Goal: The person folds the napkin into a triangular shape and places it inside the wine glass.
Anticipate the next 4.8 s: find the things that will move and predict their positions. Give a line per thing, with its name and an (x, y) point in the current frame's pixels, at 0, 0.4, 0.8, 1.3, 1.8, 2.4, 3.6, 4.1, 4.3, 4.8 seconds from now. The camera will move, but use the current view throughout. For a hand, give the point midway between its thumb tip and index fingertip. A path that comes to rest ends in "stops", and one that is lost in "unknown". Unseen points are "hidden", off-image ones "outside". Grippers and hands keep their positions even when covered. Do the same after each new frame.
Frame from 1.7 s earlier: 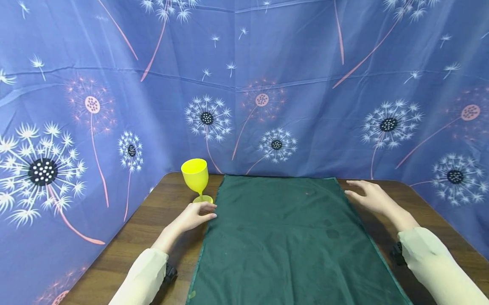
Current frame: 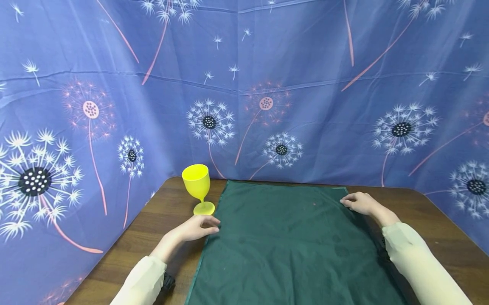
left hand: (223, 229) (223, 228) (222, 228) (222, 229) (222, 229) (222, 230) (220, 237) stops
right hand: (348, 203) (348, 195) (348, 191) (348, 193) (345, 192) (349, 190) (340, 190) (333, 191) (330, 194) (326, 200)

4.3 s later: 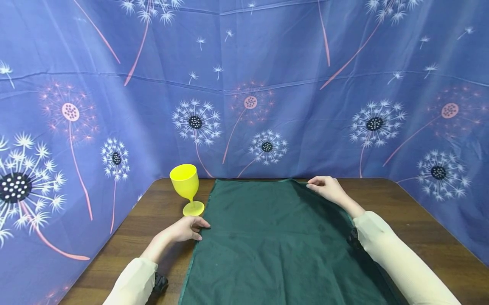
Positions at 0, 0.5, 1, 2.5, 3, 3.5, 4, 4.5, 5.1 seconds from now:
left hand: (209, 236) (208, 236) (208, 237) (211, 234) (213, 234) (216, 235) (219, 235) (217, 230) (216, 228)
right hand: (314, 186) (311, 192) (307, 196) (298, 219) (299, 219) (301, 215) (303, 210) (303, 210) (302, 206)

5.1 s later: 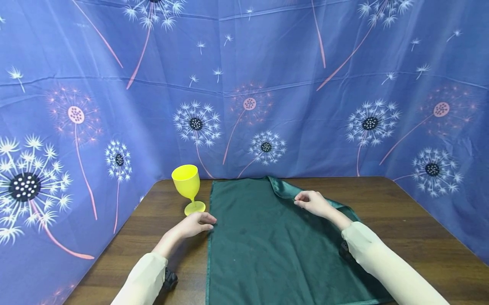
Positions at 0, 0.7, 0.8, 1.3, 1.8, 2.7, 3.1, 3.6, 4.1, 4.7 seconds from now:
right hand: (301, 204) (294, 207) (293, 208) (290, 212) (286, 217) (285, 227) (289, 225) (292, 219) (293, 216) (293, 215)

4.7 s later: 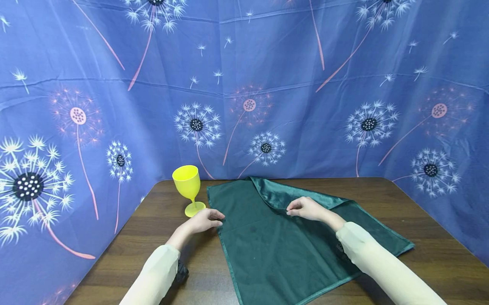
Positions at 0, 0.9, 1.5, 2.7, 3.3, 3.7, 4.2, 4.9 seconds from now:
right hand: (292, 215) (290, 213) (284, 219) (285, 234) (288, 237) (290, 231) (292, 226) (289, 219)

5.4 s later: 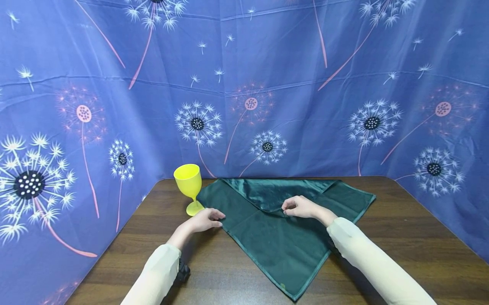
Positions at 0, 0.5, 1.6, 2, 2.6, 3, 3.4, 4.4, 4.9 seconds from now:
right hand: (288, 214) (288, 214) (292, 213) (292, 218) (292, 223) (292, 229) (291, 234) (292, 249) (293, 254)

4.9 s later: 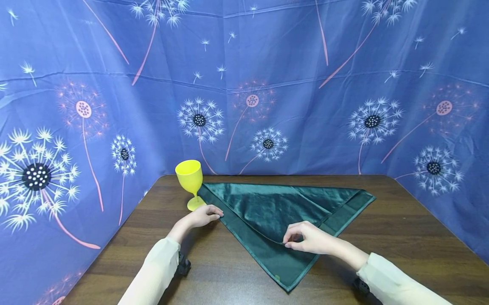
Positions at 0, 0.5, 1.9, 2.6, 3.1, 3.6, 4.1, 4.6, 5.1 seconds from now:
right hand: (290, 248) (290, 254) (292, 273) (293, 283) (294, 286) (295, 288) (295, 289) stops

